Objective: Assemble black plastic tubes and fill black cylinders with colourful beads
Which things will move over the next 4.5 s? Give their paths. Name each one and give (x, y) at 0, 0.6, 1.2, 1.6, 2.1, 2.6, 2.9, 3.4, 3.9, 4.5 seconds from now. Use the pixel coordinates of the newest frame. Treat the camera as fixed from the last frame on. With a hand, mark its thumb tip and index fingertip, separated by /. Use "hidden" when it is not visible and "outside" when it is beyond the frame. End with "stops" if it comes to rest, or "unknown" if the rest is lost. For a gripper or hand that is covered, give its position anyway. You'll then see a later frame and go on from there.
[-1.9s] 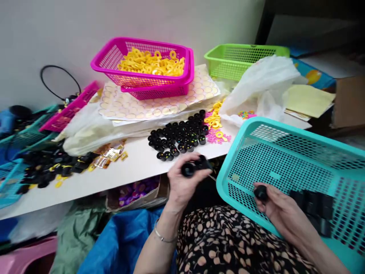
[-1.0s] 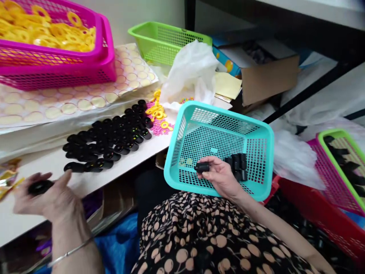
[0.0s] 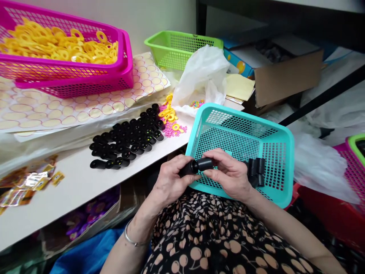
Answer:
black plastic cylinder: (189, 168) (188, 167) (186, 169) (183, 169) (181, 167) (162, 154) (160, 149) (155, 148) stops
black plastic tube: (205, 164) (202, 161) (198, 165) (194, 167) (220, 150) hidden hidden hidden hidden hidden
black plastic cylinder: (98, 164) (98, 164) (98, 164) (98, 164) (98, 164) (98, 164) (98, 164) (98, 164) (94, 168) (149, 156)
left hand: (200, 175)/(198, 164) (200, 177)/(198, 165) (199, 178)/(198, 167) (199, 177)/(197, 167) (192, 178)/(190, 161) (169, 155)/(161, 149) (163, 151)/(156, 143) (153, 155)/(145, 149) (103, 164)/(92, 163) (156, 155)/(149, 152)
right hand: (206, 173)/(204, 156) (204, 170)/(201, 155) (199, 174)/(195, 157) (195, 175)/(191, 163) (219, 153)/(219, 145) (205, 181)/(204, 171) (204, 183)/(203, 175) (205, 183)/(203, 177) (201, 183)/(199, 179) (200, 183)/(197, 180)

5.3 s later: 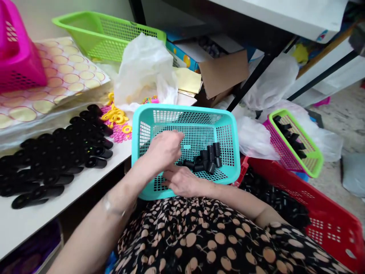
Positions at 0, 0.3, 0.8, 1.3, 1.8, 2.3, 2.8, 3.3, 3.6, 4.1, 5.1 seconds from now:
black plastic cylinder: hidden hidden (199, 152) (193, 146) (197, 158) (195, 154) (193, 150) (192, 150) (192, 149) (194, 151) (173, 137)
black plastic tube: hidden hidden (217, 155) (214, 166) (213, 159) (204, 165) (207, 155) (208, 153) (206, 153) (209, 148) (192, 162)
right hand: (163, 183)/(166, 183) (178, 178)/(178, 184) (213, 156)/(212, 155) (210, 173)/(208, 168) (218, 158)/(213, 153) (210, 165)/(206, 154) (210, 155)/(205, 149) (211, 146)/(210, 147) (210, 147)/(208, 147) (214, 146)/(212, 143) (196, 167)/(192, 161)

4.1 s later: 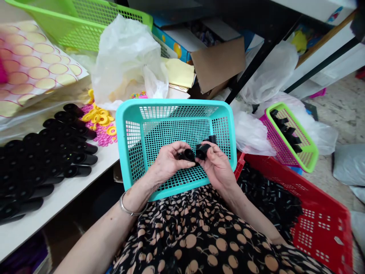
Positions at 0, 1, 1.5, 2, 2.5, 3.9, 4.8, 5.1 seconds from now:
black plastic cylinder: (186, 155) (163, 140) (163, 143) (172, 149) (169, 149) (76, 173) stops
black plastic tube: (202, 151) (186, 164) hidden hidden hidden hidden hidden hidden
black plastic tube: hidden (173, 166) (171, 164) (186, 139) (178, 144) hidden hidden hidden
left hand: (198, 166)/(192, 151) (173, 142)/(165, 135) (174, 146)/(169, 135) (185, 155)/(181, 142) (184, 157)/(180, 141) (139, 172)/(142, 164) (183, 153)/(187, 149) (184, 154)/(189, 152)
right hand: (208, 149)/(206, 145) (190, 169)/(186, 162) (174, 165)/(170, 163) (185, 142)/(189, 132) (181, 151)/(178, 141) (158, 196)/(164, 195) (205, 151)/(205, 154) (201, 154)/(202, 153)

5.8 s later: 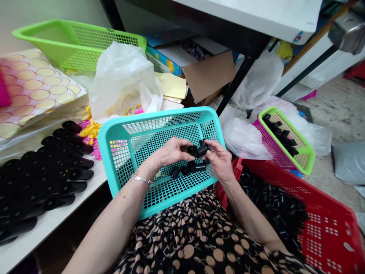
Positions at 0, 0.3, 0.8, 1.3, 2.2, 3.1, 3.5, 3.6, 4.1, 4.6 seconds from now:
black plastic cylinder: (192, 151) (194, 153) (190, 154) (189, 154) (102, 172) (104, 167) stops
black plastic tube: (202, 150) (205, 149) (201, 151) (196, 155) (170, 176) (176, 174) hidden hidden hidden hidden
black plastic tube: hidden hidden hidden hidden hidden (183, 171) (189, 168) (192, 169) (213, 151) (212, 153)
turquoise plastic basket: (163, 158) (163, 158) (163, 158) (163, 158) (169, 159) (189, 154) stops
left hand: (194, 160)/(195, 154) (195, 162)/(197, 156) (196, 164)/(198, 158) (199, 164)/(198, 159) (110, 171)/(100, 166) (117, 160)/(116, 155) (179, 173)/(180, 170) (179, 174)/(181, 172) (189, 169)/(192, 163) (211, 173)/(206, 169)
right hand: (207, 152)/(206, 142) (209, 151)/(208, 143) (205, 153)/(206, 145) (200, 158)/(200, 149) (173, 194)/(171, 181) (184, 174)/(182, 175) (186, 175)/(188, 165) (190, 176)/(191, 163) (210, 156)/(213, 147) (213, 157)/(209, 150)

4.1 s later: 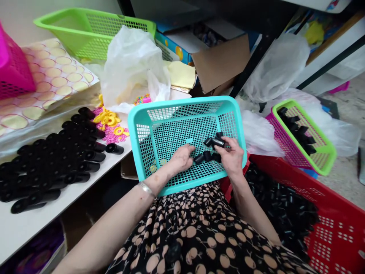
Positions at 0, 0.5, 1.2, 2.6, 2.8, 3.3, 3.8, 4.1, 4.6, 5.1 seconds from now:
black plastic tube: (218, 142) (217, 145) (207, 145) (207, 142) (204, 144) hidden hidden hidden hidden hidden
black plastic cylinder: hidden hidden hidden (199, 142) (200, 143) (190, 137) (90, 196) (80, 196) (74, 194) (64, 191)
turquoise plastic basket: (187, 145) (187, 145) (187, 145) (187, 145) (187, 145) (187, 145) (194, 148) (192, 149) (187, 145) (186, 145)
left hand: (193, 159)/(196, 153) (215, 164)/(210, 160) (204, 165)/(207, 160) (195, 137)/(191, 135) (198, 139)/(194, 138) (195, 141)/(185, 134) (76, 196)/(59, 198) (66, 196)/(50, 198) unknown
right hand: (215, 147)/(218, 139) (218, 149)/(214, 141) (208, 149)/(206, 143) (211, 148)/(210, 138) (208, 149)/(207, 139) (187, 164)/(191, 149) (170, 194)/(166, 183) (168, 193)/(165, 183) (166, 196)/(165, 183) unknown

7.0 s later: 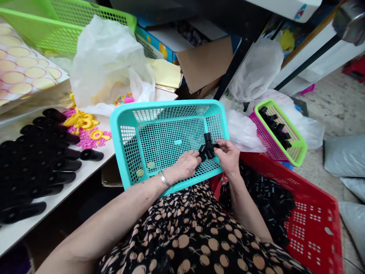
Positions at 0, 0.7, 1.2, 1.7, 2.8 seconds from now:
black plastic cylinder: (201, 156) (186, 151) (189, 145) (185, 144) (188, 148)
black plastic tube: (214, 146) (194, 152) (199, 145) (197, 142) (195, 151)
left hand: (193, 166)/(199, 165) (193, 147)/(192, 146) (190, 145)/(188, 141) (184, 141)/(185, 139) (194, 147)/(200, 146)
right hand: (214, 149)/(217, 147) (199, 153)/(198, 149) (203, 143)/(204, 142) (193, 149)/(197, 134) (191, 154)/(187, 142)

